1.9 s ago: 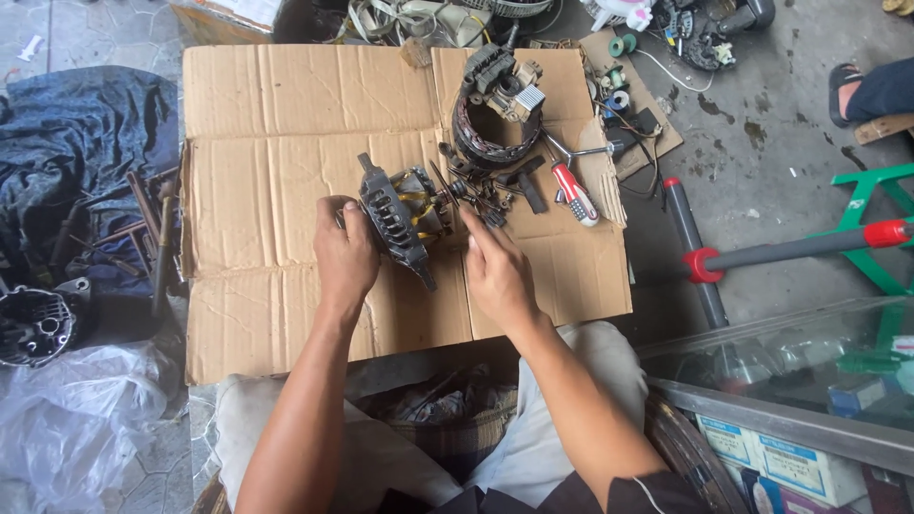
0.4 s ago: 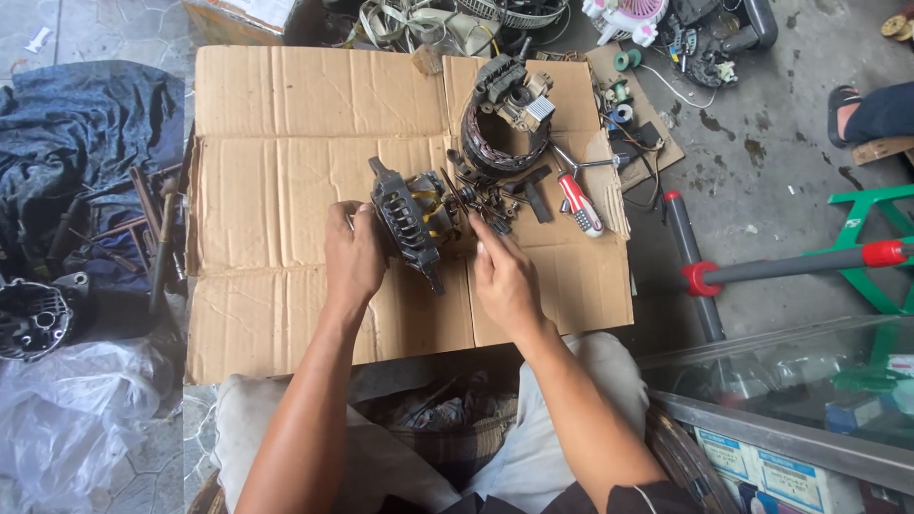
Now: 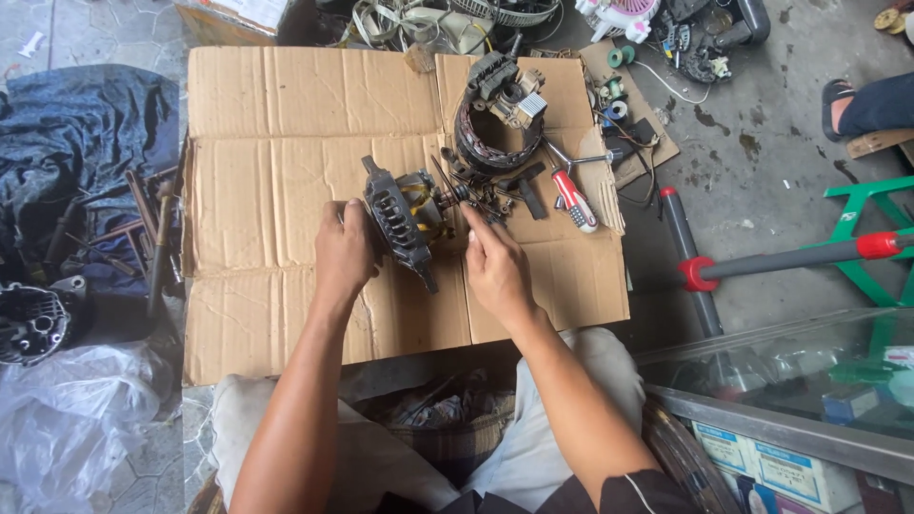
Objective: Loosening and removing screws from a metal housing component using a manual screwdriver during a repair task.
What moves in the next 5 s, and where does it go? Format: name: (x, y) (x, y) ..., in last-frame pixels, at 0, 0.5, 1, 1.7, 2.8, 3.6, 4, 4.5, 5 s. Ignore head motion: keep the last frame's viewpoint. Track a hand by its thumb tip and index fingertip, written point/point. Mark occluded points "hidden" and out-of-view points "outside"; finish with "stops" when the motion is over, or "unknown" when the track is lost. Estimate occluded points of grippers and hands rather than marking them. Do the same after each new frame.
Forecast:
thin metal hand tool (screwdriver or file): (450, 187) (454, 204) (449, 189) (452, 194) (457, 207) (450, 191) (451, 193) (468, 191) (459, 189)
left hand: (357, 199)/(362, 211) (358, 200)/(362, 213) (356, 200)/(360, 212) (357, 200)/(360, 214) (357, 205)/(361, 210) (358, 207)/(359, 204) (355, 203)/(358, 211) (351, 200)/(343, 199) (361, 224)/(344, 196)
right hand: (477, 240)/(461, 207) (482, 255)/(464, 220) (477, 244)/(459, 208) (481, 248)/(463, 213) (483, 259)/(465, 225) (478, 243)/(462, 209) (478, 249)/(460, 213) (490, 239)/(476, 207) (486, 245)/(472, 213)

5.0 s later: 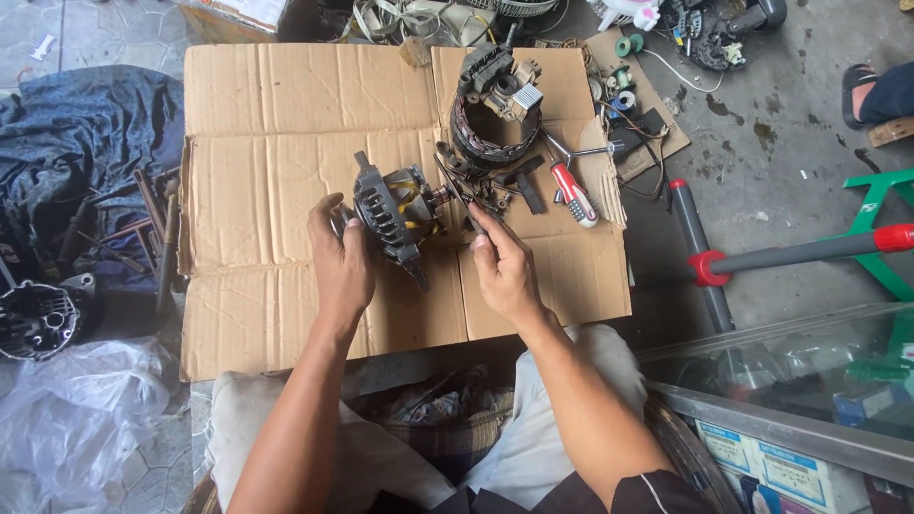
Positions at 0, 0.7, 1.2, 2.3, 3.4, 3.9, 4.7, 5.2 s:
left hand: (358, 223)/(342, 196) (348, 205)/(351, 204) (352, 207)/(353, 203) (353, 204)/(355, 203) (355, 200)/(360, 209) stops

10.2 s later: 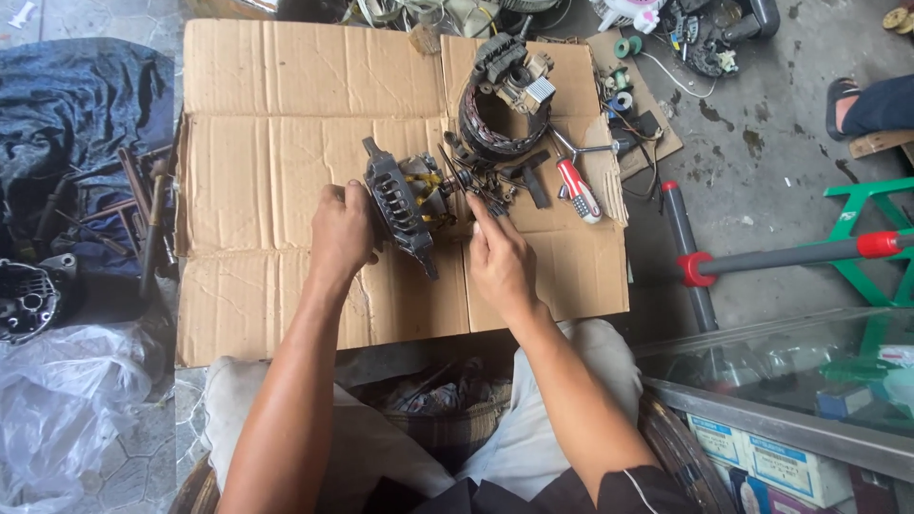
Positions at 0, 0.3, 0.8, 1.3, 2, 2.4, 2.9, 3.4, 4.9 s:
left hand: (357, 182)/(360, 200) (355, 185)/(360, 202) (355, 183)/(358, 201) (356, 184)/(360, 202) (358, 183)/(361, 200) (357, 184)/(360, 201) (356, 184)/(358, 199) (360, 208)/(347, 182) (360, 193)/(356, 181)

